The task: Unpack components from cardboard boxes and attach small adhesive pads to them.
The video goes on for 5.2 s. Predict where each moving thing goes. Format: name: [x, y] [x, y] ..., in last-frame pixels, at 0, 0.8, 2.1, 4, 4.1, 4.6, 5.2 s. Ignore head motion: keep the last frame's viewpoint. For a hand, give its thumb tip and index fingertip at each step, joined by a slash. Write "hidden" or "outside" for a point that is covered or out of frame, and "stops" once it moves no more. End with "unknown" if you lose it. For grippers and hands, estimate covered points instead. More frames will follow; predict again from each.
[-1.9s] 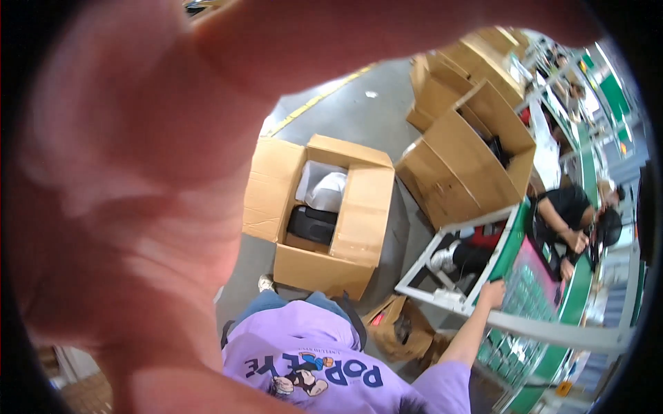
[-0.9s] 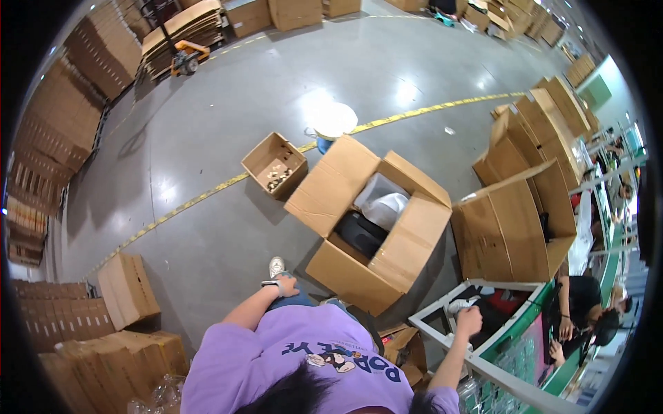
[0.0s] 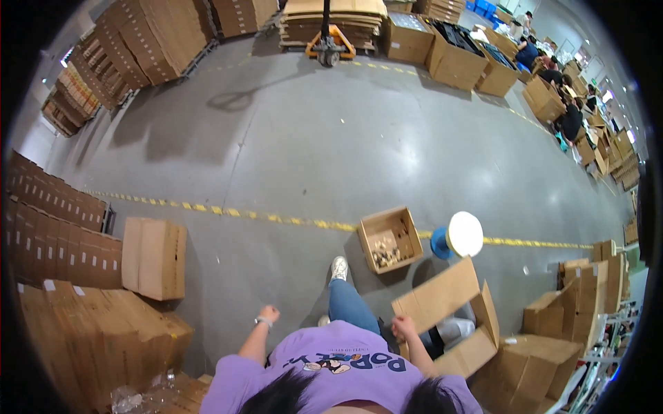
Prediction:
left hand: [280, 313]/[279, 313] [351, 148]/[350, 150] [495, 228]/[493, 229] [467, 289]/[468, 301] [463, 294]/[465, 302] [463, 286]/[460, 290] [475, 292]/[473, 295]
right hand: [394, 322]/[392, 324] [421, 150]/[420, 151] [471, 241]/[469, 240] [452, 308]/[438, 307] [452, 314]/[439, 317] [445, 299]/[443, 301] [460, 293]/[459, 294]

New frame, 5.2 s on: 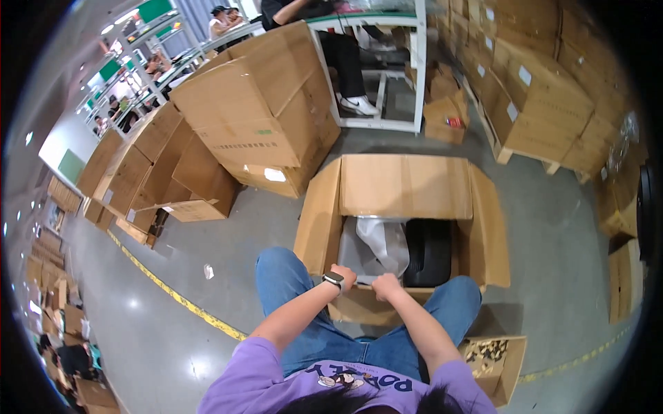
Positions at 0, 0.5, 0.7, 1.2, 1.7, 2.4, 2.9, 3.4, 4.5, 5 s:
large open cardboard box: [399, 233] [392, 227] [393, 229] [407, 220] [403, 228] [414, 239] stops
white foam wrapping bag: [375, 246] [375, 246] [375, 246] [375, 246] [375, 246] [378, 247] [414, 200] [334, 163] hidden hidden
black plastic panel: hidden hidden hidden hidden hidden [373, 189] hidden hidden [337, 221] [347, 211]
left hand: [349, 286]/[349, 282] [350, 236]/[345, 224] [337, 242]/[315, 235] [340, 251]/[332, 245] [346, 270]/[341, 265] [379, 256]/[373, 221] [409, 216]/[411, 181] [348, 123]/[341, 105] [282, 250]/[279, 255] [323, 192]/[320, 186]
right hand: [380, 293]/[379, 291] [378, 294]/[382, 288] [388, 254]/[390, 255] [404, 187]/[416, 176] [385, 167]/[389, 157] [397, 250]/[394, 246] [422, 176]/[424, 145] [380, 214]/[383, 188] [479, 328]/[479, 325] [450, 366]/[461, 361]

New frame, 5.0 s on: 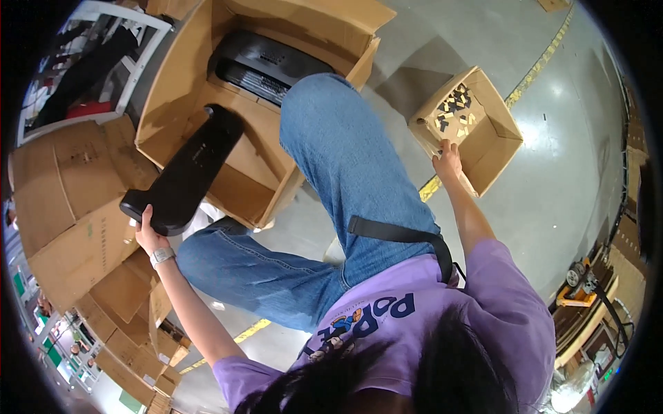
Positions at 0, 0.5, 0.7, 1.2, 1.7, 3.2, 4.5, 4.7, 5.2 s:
black plastic panel: [189, 171] [112, 259] [137, 338] [305, 208] [325, 190] [339, 218] [237, 327] stops
small cardboard box of pads: [468, 130] [479, 147] [479, 147] [479, 147] [485, 135] [457, 146] stops
small black adhesive pad: hidden hidden hidden hidden hidden hidden [213, 256] [214, 251] [223, 295]
left hand: [150, 207]/[145, 205] [126, 340]/[98, 334] outside [418, 237]/[409, 193] [267, 215]/[251, 222] [260, 227]/[254, 230] [201, 279]/[200, 268] [207, 265]/[207, 256] [229, 306]/[227, 301]
right hand: [435, 156]/[441, 143] [250, 245]/[211, 206] [217, 308]/[188, 300] [390, 255]/[386, 185] [446, 162]/[453, 144] [405, 144]/[408, 141] [231, 211]/[225, 221] [214, 234]/[214, 235] [220, 291]/[229, 286]

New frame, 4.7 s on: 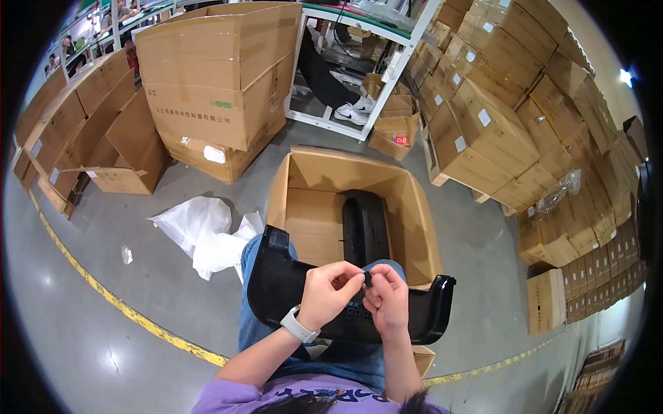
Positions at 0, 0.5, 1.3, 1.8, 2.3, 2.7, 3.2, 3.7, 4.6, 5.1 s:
small black adhesive pad: [368, 278] [355, 295] [355, 298] [359, 293] [356, 295] [357, 289] [355, 293] [353, 293] [351, 285] [350, 280]
left hand: [361, 277]/[362, 275] [353, 301]/[352, 299] [351, 301]/[351, 296] [355, 298]/[354, 293] [353, 297]/[352, 293] [353, 293]/[353, 288] [349, 294]/[351, 289] [349, 293]/[348, 289] [341, 296]/[340, 292] [333, 279]/[330, 281]
right hand: [379, 275]/[374, 274] [364, 292]/[359, 296] [365, 292]/[359, 298] [369, 287]/[363, 293] [367, 289]/[360, 295] [366, 287]/[362, 291] [364, 288]/[360, 291] [362, 287]/[360, 290] [350, 292]/[349, 296] [360, 273]/[357, 279]

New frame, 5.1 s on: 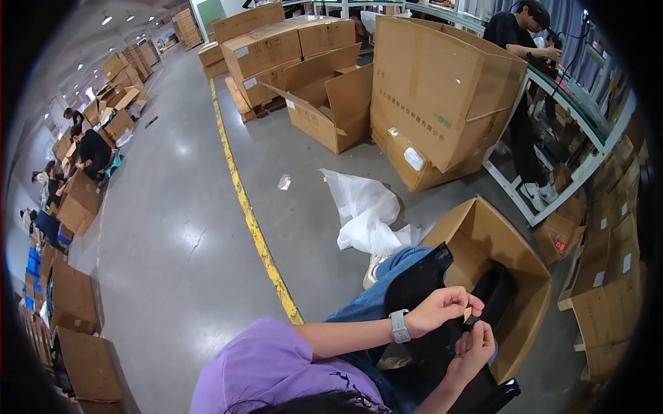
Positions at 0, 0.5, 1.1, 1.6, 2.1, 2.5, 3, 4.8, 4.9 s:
small black adhesive pad: [472, 321] [484, 319] [457, 324] [438, 360] [452, 374] [451, 374] [450, 374] [450, 377] [456, 374]
left hand: [464, 310]/[462, 310] [464, 318]/[463, 313] [455, 325]/[456, 328] [437, 359]/[432, 357] [425, 323]/[417, 319] [425, 324]/[417, 320] [425, 324]/[417, 320] [393, 356]/[401, 353] [406, 345]/[411, 337]
right hand: [481, 322]/[475, 325] [492, 325]/[488, 326] [455, 336]/[461, 333] [444, 363]/[446, 361] [461, 375]/[460, 376] [460, 375]/[457, 376] [458, 375]/[456, 375] [471, 400]/[475, 404] outside

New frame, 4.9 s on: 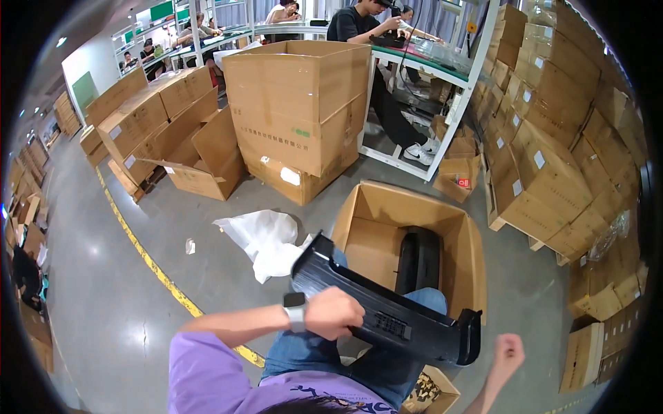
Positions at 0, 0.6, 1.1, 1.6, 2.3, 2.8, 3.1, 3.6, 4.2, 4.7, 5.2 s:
black plastic panel: [383, 313] [331, 49] [315, 48] [316, 47] [316, 47] [316, 47] [316, 47] hidden hidden hidden hidden
black plastic panel: [420, 259] [420, 259] [420, 259] [420, 259] [422, 262] [423, 236] [379, 257] [362, 331] [361, 322] stops
small black adhesive pad: hidden hidden hidden hidden hidden hidden hidden hidden [468, 321] [435, 312] [426, 311]
left hand: [347, 331]/[346, 323] [313, 60]/[309, 53] [304, 50]/[298, 42] [402, 253]/[395, 255] [438, 257]/[435, 258] [436, 253]/[426, 251] [407, 265]/[394, 275] [400, 356]/[398, 352] [433, 332]/[436, 328] [423, 321]/[425, 314] [420, 318]/[422, 312]
right hand: [498, 337]/[498, 341] [438, 304]/[438, 307] [439, 302]/[439, 306] [470, 331]/[468, 326] [473, 342]/[472, 336] [454, 337]/[447, 330] [428, 386]/[422, 366] [465, 347]/[455, 344] [471, 322]/[472, 316] [440, 313]/[436, 310] [434, 311]/[430, 307]

